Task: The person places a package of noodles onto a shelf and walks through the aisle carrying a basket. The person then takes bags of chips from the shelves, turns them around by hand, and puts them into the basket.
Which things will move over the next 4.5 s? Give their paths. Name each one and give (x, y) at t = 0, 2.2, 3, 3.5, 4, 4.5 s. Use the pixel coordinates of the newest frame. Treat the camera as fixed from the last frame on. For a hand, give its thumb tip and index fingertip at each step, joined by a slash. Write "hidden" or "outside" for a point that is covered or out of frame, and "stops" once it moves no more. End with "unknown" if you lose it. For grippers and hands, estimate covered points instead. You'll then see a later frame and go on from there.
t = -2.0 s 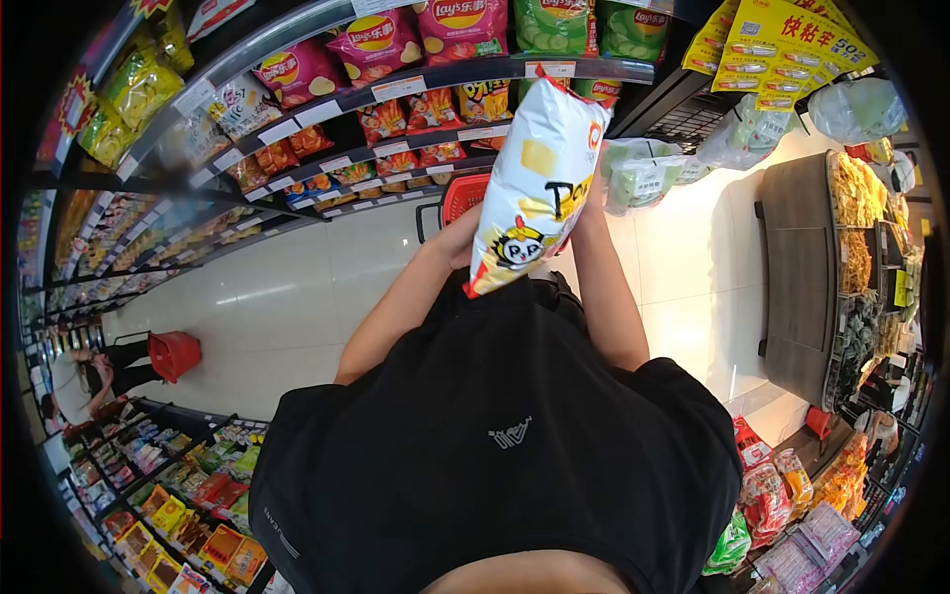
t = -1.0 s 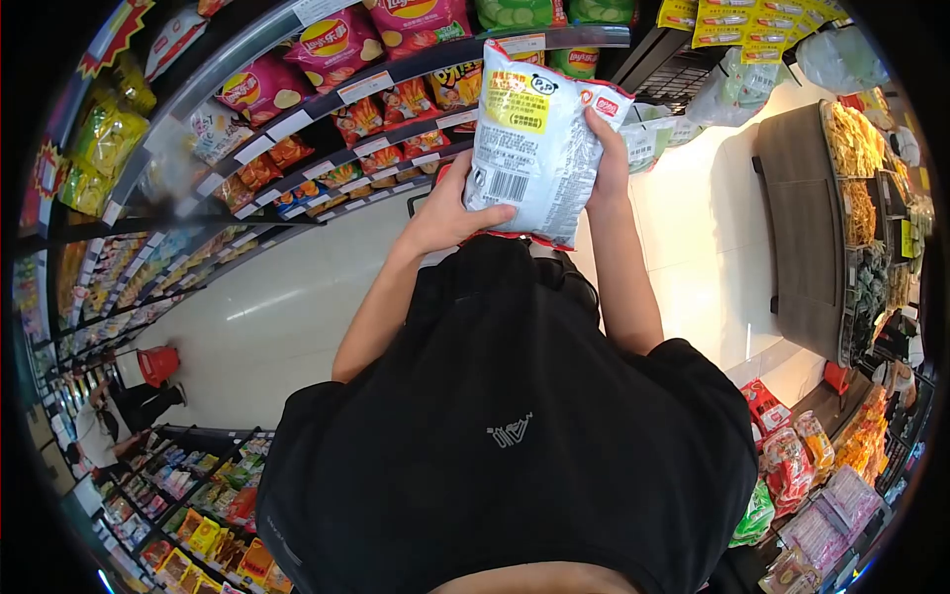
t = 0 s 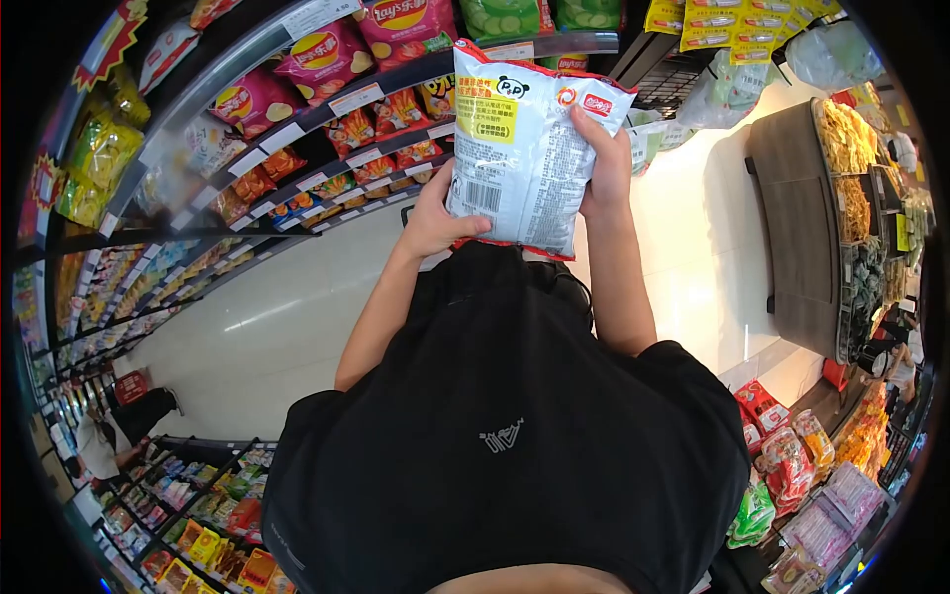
white panda snack bag: (530, 151) (495, 152) (490, 148) (490, 149) (487, 157) (481, 166)
right hand: (578, 109)/(565, 98) (568, 108)/(552, 98) (564, 106)/(549, 95) (565, 108)/(550, 97) (561, 112)/(547, 101) (557, 113)/(543, 102)

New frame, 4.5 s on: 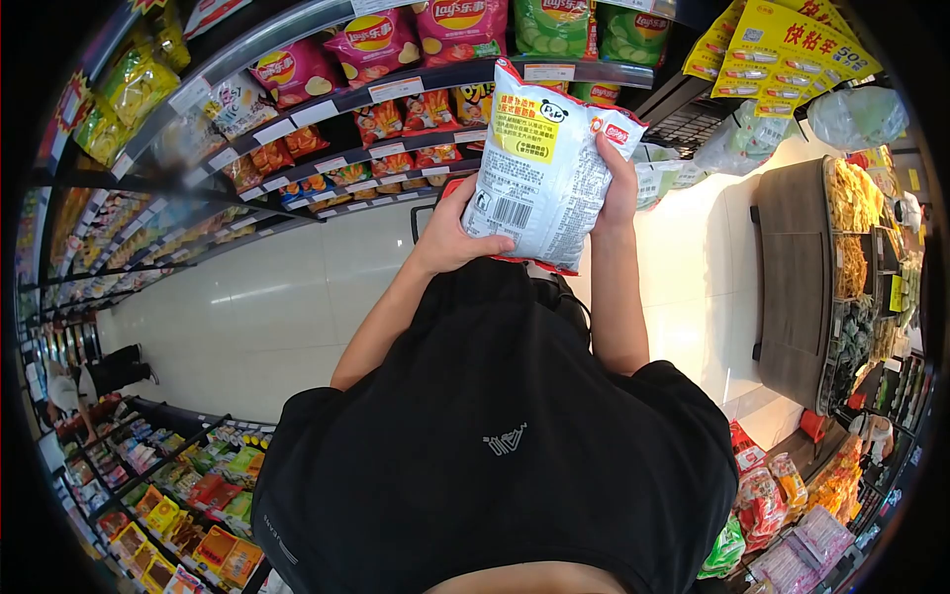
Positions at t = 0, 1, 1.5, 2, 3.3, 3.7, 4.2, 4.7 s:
white panda snack bag: (548, 169) (525, 155) (455, 176) (430, 208) (298, 244) stops
left hand: (513, 246)/(503, 175) (508, 242)/(498, 177) (482, 248)/(496, 213) (429, 240)/(407, 249) (182, 303)/(191, 302) (86, 353)/(92, 348) (47, 321)/(50, 316) (123, 200)/(124, 200)
right hand: (599, 137)/(586, 124) (587, 136)/(573, 126) (565, 182)/(551, 186) (498, 214)/(499, 206) (372, 252)/(380, 244) (350, 246)/(360, 240) (327, 192)/(336, 191) (167, 58)/(181, 30)

